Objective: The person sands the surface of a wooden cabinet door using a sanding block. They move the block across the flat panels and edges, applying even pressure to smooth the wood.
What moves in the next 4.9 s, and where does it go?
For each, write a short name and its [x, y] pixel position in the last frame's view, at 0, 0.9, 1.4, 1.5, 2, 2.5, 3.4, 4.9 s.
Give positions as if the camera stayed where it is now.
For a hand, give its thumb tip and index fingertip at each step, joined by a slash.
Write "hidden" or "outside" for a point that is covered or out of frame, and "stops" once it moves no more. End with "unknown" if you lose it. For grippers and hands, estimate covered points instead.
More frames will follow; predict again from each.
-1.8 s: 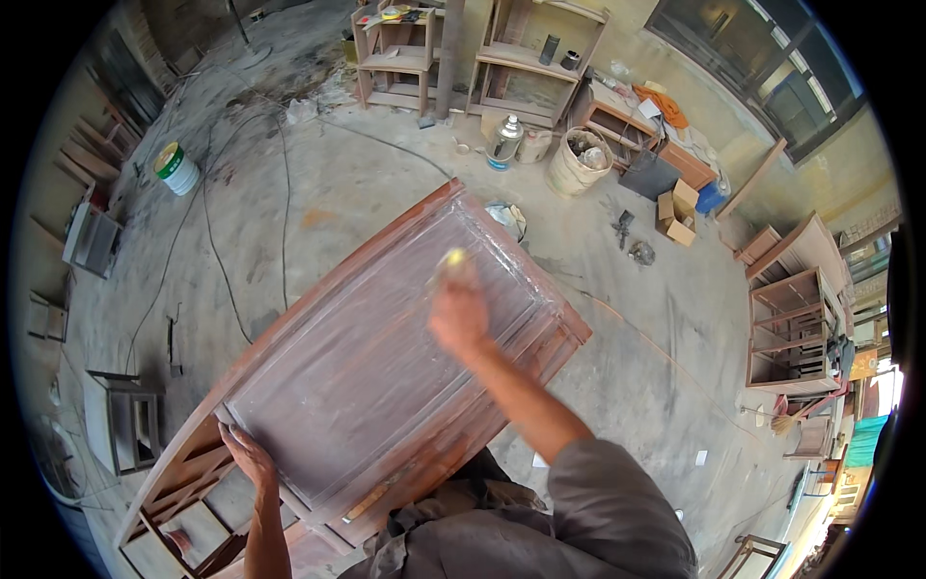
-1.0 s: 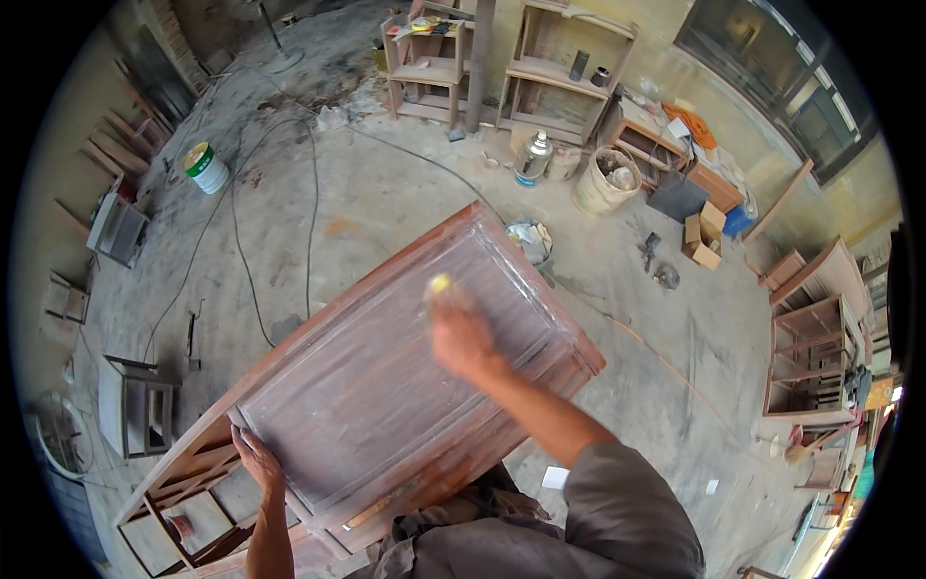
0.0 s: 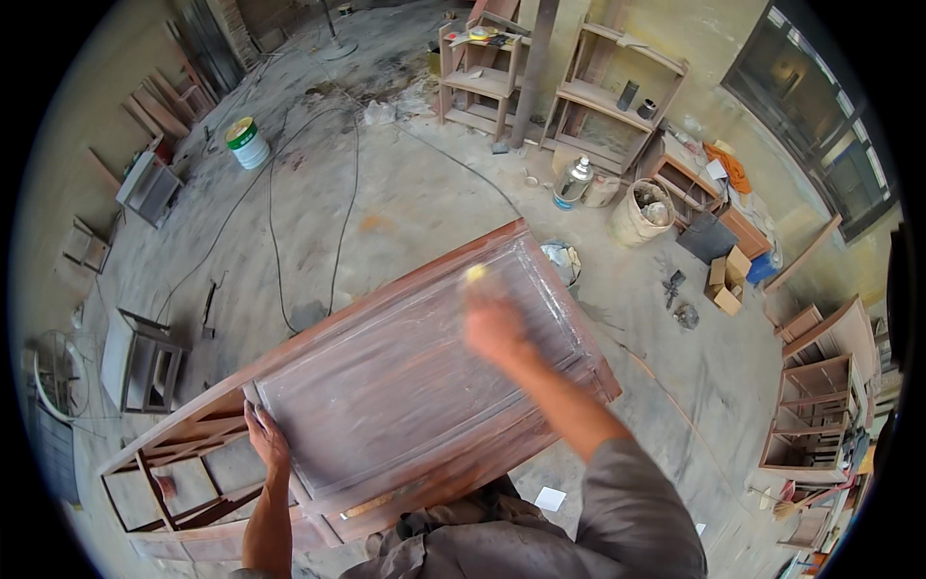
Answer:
folded yellow-white sanding pad: [475, 278] [399, 316] [336, 368] [404, 327] [511, 308] [389, 388] [391, 434] [569, 267]
right hand: [469, 315]/[471, 284] [400, 352]/[397, 317] [349, 391]/[347, 358] [400, 363]/[403, 331] [461, 359]/[471, 335] [390, 418]/[389, 389] [403, 462]/[397, 431] [569, 274]/[574, 256]

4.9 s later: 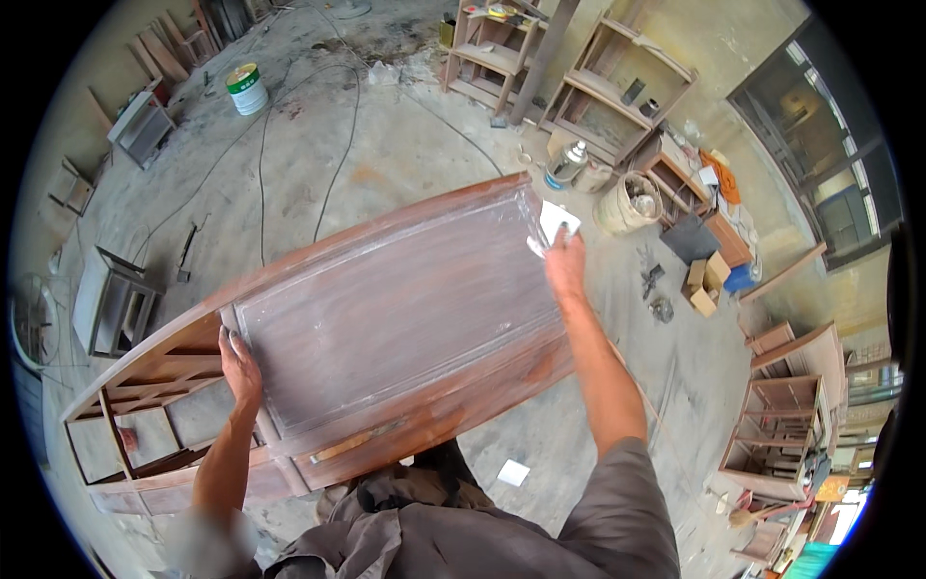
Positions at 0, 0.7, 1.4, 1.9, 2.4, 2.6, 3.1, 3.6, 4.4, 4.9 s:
folded yellow-white sanding pad: [558, 221] [521, 205] [263, 310] [405, 259] [481, 258] [275, 360] [286, 395] [539, 297] [336, 392] [380, 375]
left hand: [235, 335]/[224, 325] [238, 336]/[231, 325] [229, 344]/[234, 333] [223, 349]/[229, 340] [225, 346]/[232, 342] [225, 338]/[230, 332] [227, 337]/[225, 331] [222, 338]/[220, 335] [227, 359]/[227, 348] [255, 430]/[252, 426]
right hand: [559, 227]/[564, 213] [496, 223]/[505, 200] [273, 342]/[261, 309] [395, 309]/[397, 280] [446, 306]/[450, 285] [280, 397]/[270, 364] [308, 421]/[296, 392] [518, 323]/[535, 297] [359, 424]/[334, 399] [388, 413]/[372, 382]

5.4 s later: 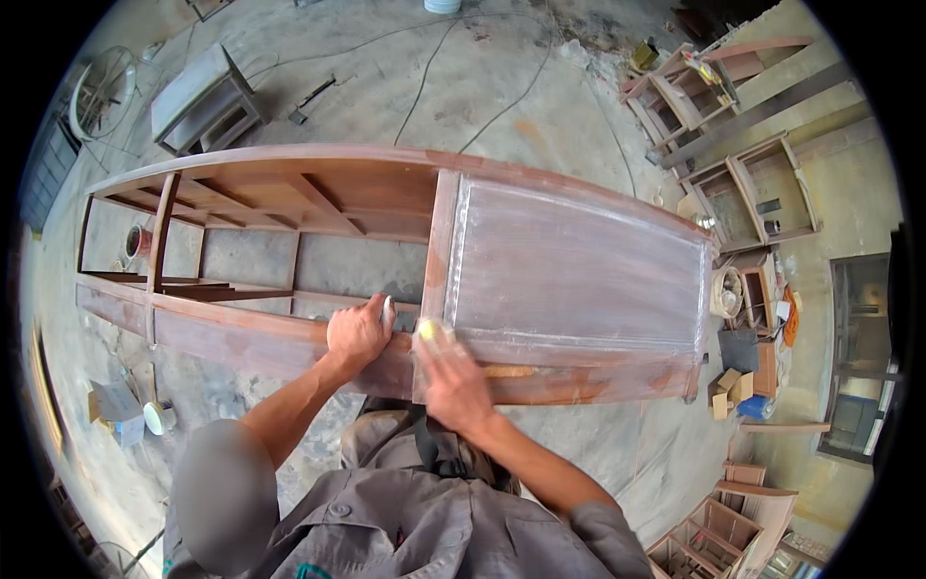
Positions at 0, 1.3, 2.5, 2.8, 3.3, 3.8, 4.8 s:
folded yellow-white sanding pad: [427, 333] [437, 276] [461, 381] [423, 345] [421, 347] [423, 380] [426, 362]
right hand: [427, 375]/[424, 336] [450, 336]/[428, 300] [477, 391]/[472, 347] [440, 371]/[429, 333] [445, 376]/[422, 346] [456, 389]/[423, 371] [435, 399]/[430, 363]

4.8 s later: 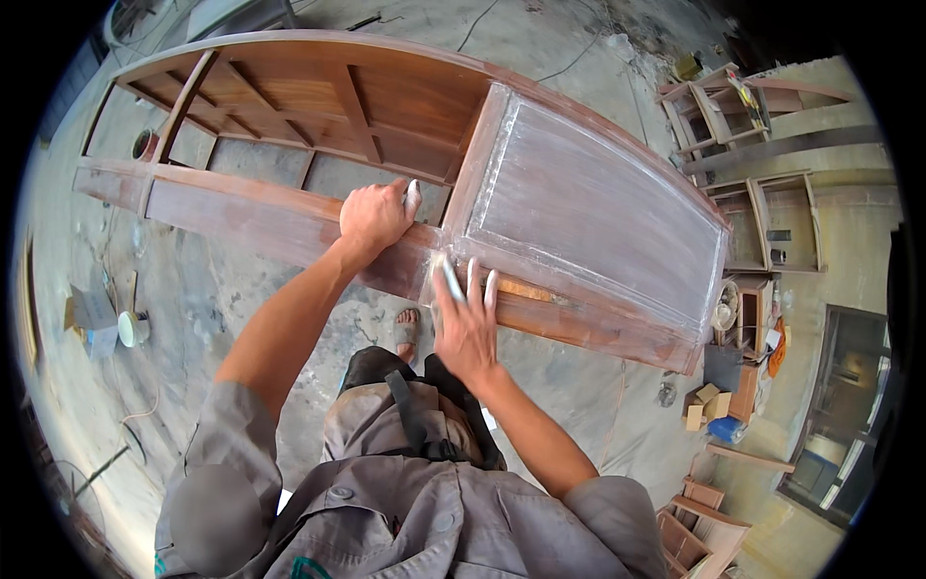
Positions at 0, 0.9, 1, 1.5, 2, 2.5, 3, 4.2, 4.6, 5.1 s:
folded yellow-white sanding pad: [438, 269] [533, 276] [635, 316] [616, 307] [686, 332] [670, 333] [664, 330] [679, 329] [686, 342] [652, 321]
left hand: [415, 191]/[398, 199] [398, 185]/[384, 187] [395, 184]/[380, 189] [383, 180]/[370, 187] [371, 175]/[357, 184] [362, 173]/[351, 186] [356, 172]/[344, 185] [362, 175]/[347, 189] [365, 174]/[350, 187] [359, 179]/[346, 188]
right hand: [439, 314]/[443, 269] [527, 302]/[557, 275] [599, 321]/[627, 303] [603, 320]/[628, 306] [661, 333]/[681, 325] [653, 340]/[674, 331] [649, 339]/[670, 328] [648, 338]/[668, 321] [661, 342]/[683, 335] [628, 341]/[649, 321]

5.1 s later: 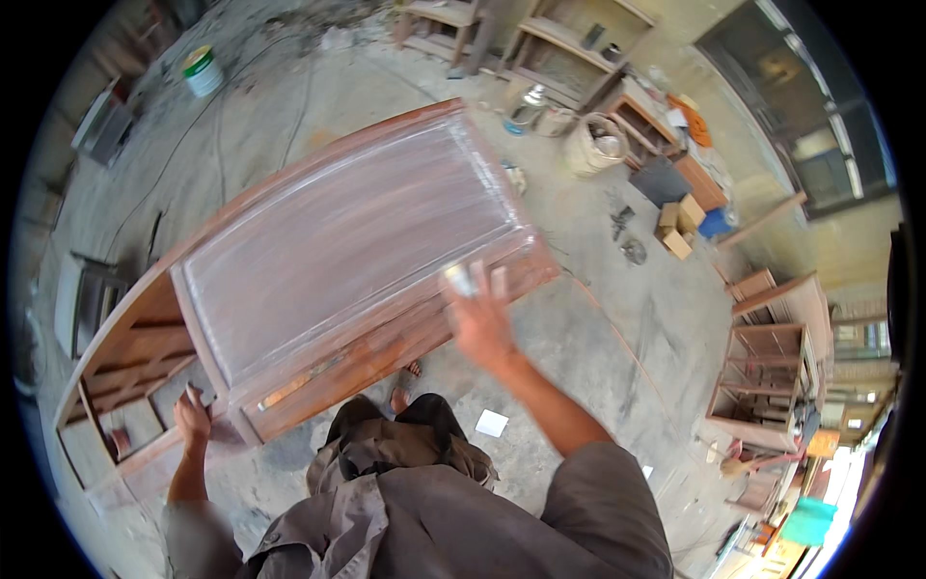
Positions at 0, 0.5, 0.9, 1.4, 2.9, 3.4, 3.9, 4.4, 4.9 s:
folded yellow-white sanding pad: [457, 276] [441, 293] [377, 326] [365, 328] [288, 362] [447, 280] [549, 290] [541, 241] [551, 277]
right hand: [452, 315]/[450, 282] [440, 327]/[422, 301] [403, 348]/[383, 326] [381, 356]/[355, 334] [315, 384]/[293, 358] [422, 320]/[426, 287] [524, 316]/[545, 281] [525, 269]/[540, 241] [536, 297]/[547, 268]

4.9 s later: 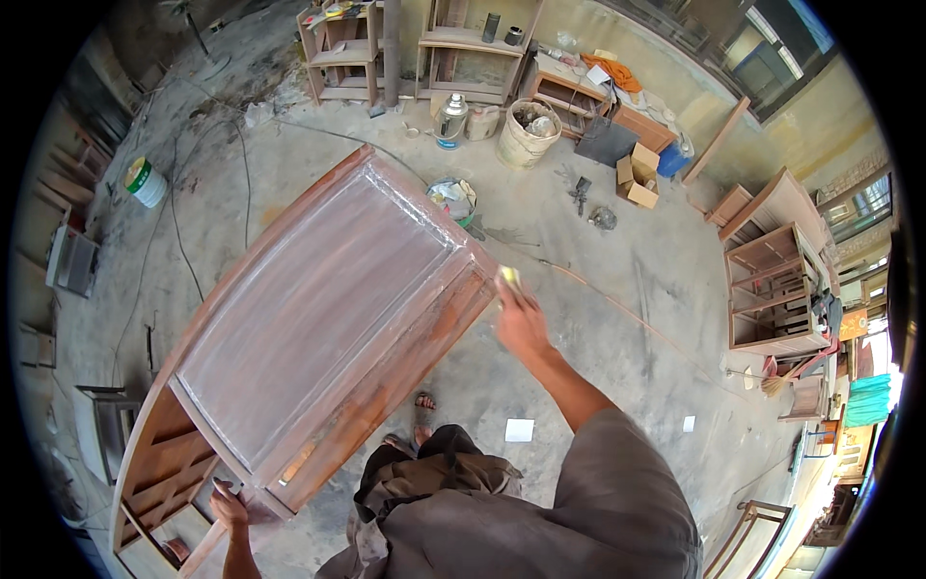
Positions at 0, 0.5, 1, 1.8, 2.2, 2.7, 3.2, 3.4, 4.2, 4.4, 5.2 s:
folded yellow-white sanding pad: [508, 279] [526, 297] [497, 285] [474, 275] [482, 281] [508, 300] [482, 292] [489, 288] [480, 294] [445, 335] [473, 277]
right hand: [500, 303]/[500, 272] [520, 325]/[531, 285] [512, 311]/[512, 271] [497, 301]/[484, 272] [498, 304]/[489, 277] [520, 323]/[509, 293] [496, 327]/[486, 297] [500, 325]/[490, 293] [489, 340]/[479, 307] [479, 352]/[464, 318] [482, 309]/[475, 278]

